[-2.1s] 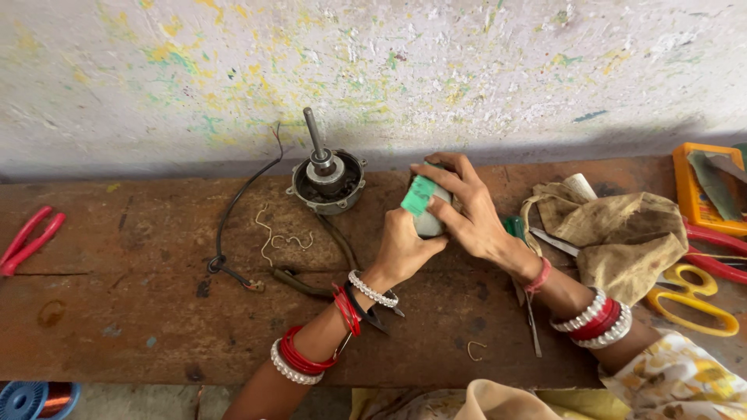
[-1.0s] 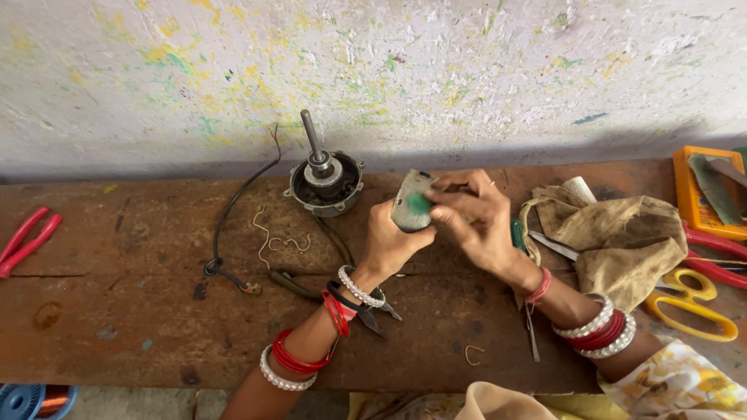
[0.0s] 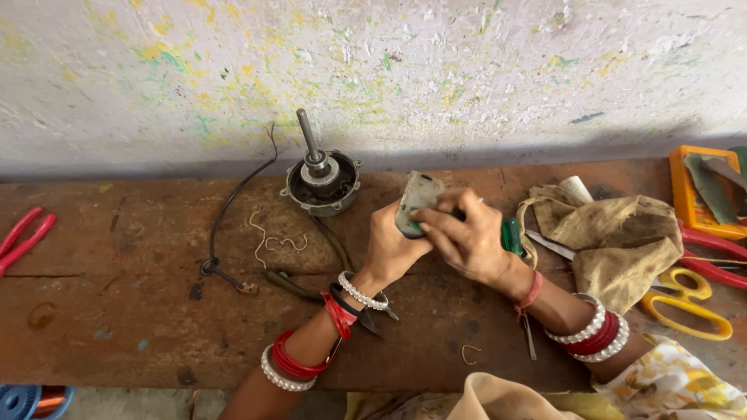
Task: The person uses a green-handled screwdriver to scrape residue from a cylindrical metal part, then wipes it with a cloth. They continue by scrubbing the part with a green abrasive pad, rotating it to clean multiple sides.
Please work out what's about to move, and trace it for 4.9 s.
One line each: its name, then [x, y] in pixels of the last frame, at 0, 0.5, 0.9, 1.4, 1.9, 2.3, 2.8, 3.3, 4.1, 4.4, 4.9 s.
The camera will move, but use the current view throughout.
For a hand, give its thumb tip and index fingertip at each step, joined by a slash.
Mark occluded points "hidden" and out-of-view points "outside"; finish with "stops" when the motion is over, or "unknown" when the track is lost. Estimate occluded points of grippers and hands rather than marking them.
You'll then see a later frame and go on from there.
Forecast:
grey cylindrical metal motor cover: [418, 203] [415, 211] [419, 216] [423, 210] [418, 197] [433, 214] [436, 212] [432, 212] [431, 213] [426, 206] [431, 211]
green abrasive strip: [414, 218] [458, 173] [447, 182] [450, 184] [441, 187] [450, 182] [448, 177] [449, 198] [439, 215] [422, 229] [447, 205]
left hand: [437, 233]/[433, 208] [413, 226]/[415, 182] [413, 232]/[417, 183] [434, 223]/[410, 176] [433, 221]/[420, 205] [439, 224]/[435, 192] [455, 237]/[443, 201] [444, 236]/[430, 186] [442, 238]/[434, 186] [440, 225]/[430, 182] [443, 235]/[433, 188]
right hand: [423, 218]/[420, 205] [467, 174]/[463, 167] [451, 182]/[445, 190] [454, 179]/[450, 185] [445, 188]/[445, 182] [455, 178]/[456, 173] [452, 180]/[457, 180] [449, 184]/[458, 189] [440, 205]/[442, 192] [431, 208]/[431, 197] [440, 193]/[445, 183]

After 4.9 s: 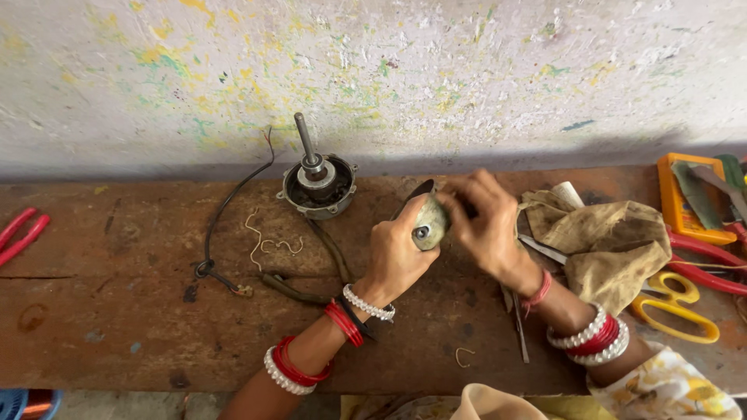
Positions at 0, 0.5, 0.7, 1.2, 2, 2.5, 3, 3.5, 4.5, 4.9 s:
green abrasive strip: [444, 211] [421, 230] [427, 222] [446, 217] [435, 225] [449, 215] [454, 214] [439, 220] stops
left hand: [441, 241]/[431, 194] [443, 235]/[432, 197] [440, 236]/[433, 195] [438, 243]/[428, 195] [438, 246]/[429, 199] [441, 245]/[431, 198] [452, 253]/[412, 186] [447, 254]/[421, 186] [452, 254]/[422, 180] [447, 257]/[420, 182]
right hand: [437, 199]/[442, 189] [429, 214]/[429, 207] [435, 208]/[435, 197] [444, 201]/[446, 189] [448, 210]/[441, 207] [451, 197]/[450, 193] [451, 191]/[454, 193] [439, 195]/[449, 200] [437, 204]/[446, 207] [437, 206]/[445, 212]

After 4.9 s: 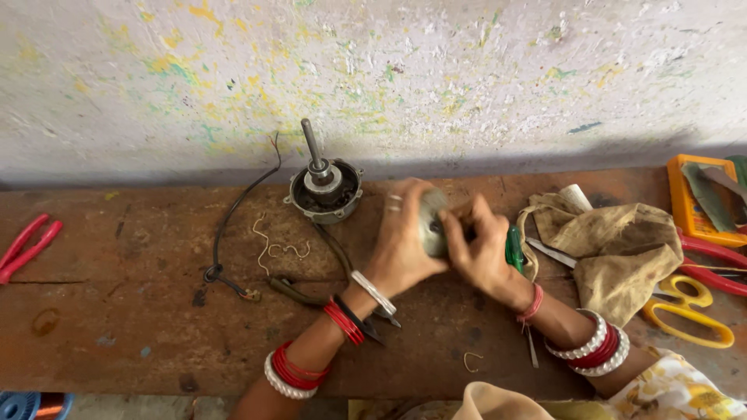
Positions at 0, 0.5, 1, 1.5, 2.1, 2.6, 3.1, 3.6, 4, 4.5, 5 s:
grey cylindrical metal motor cover: [433, 222] [421, 211] [436, 229] [437, 229] [429, 217] stops
green abrasive strip: [442, 225] [433, 227] [438, 204] [447, 213] [474, 201] [459, 221] [466, 232] [442, 206] [457, 230] [473, 254] [471, 262]
left hand: [451, 257]/[424, 182] [449, 248]/[418, 177] [453, 258]/[434, 186] [453, 263]/[435, 181] [452, 255]/[419, 165] [445, 256]/[416, 176] [449, 248]/[418, 175] [450, 254]/[417, 181] [445, 252]/[413, 179] [441, 249]/[403, 167] [415, 246]/[434, 182]
right hand: [441, 206]/[449, 212] [438, 215]/[450, 220] [443, 193]/[452, 199] [448, 198]/[461, 210] [476, 178]/[474, 169] [454, 196]/[456, 190] [452, 198]/[456, 199] [451, 197]/[451, 196] [450, 200]/[456, 201] [457, 217]/[457, 209] [446, 213]/[434, 173]

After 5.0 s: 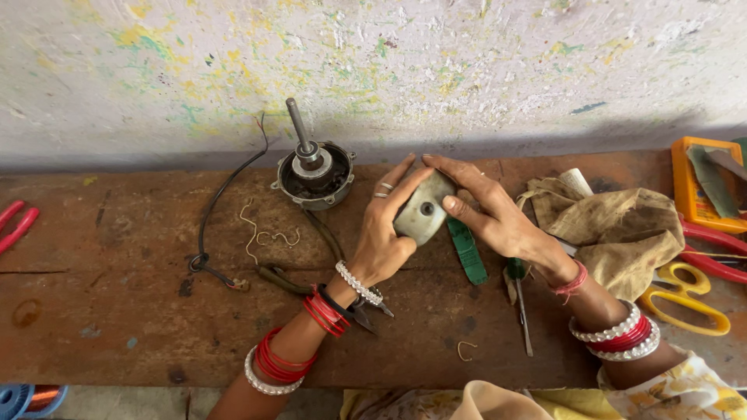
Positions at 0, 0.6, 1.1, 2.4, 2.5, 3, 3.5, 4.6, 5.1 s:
left hand: [411, 236]/[431, 170] [427, 208]/[412, 202] [412, 197]/[419, 203] [433, 227]/[438, 214] [432, 223]/[436, 213] [429, 222]/[433, 217] [437, 224]/[435, 218] [430, 219]/[433, 216] [433, 222]/[436, 222]
right hand: [443, 203]/[431, 160] [434, 207]/[432, 166] [437, 204]/[434, 165] [443, 216]/[444, 180] [442, 216]/[441, 178] [441, 221]/[432, 174] [446, 219]/[440, 176] [444, 221]/[432, 171] [448, 219]/[431, 174]

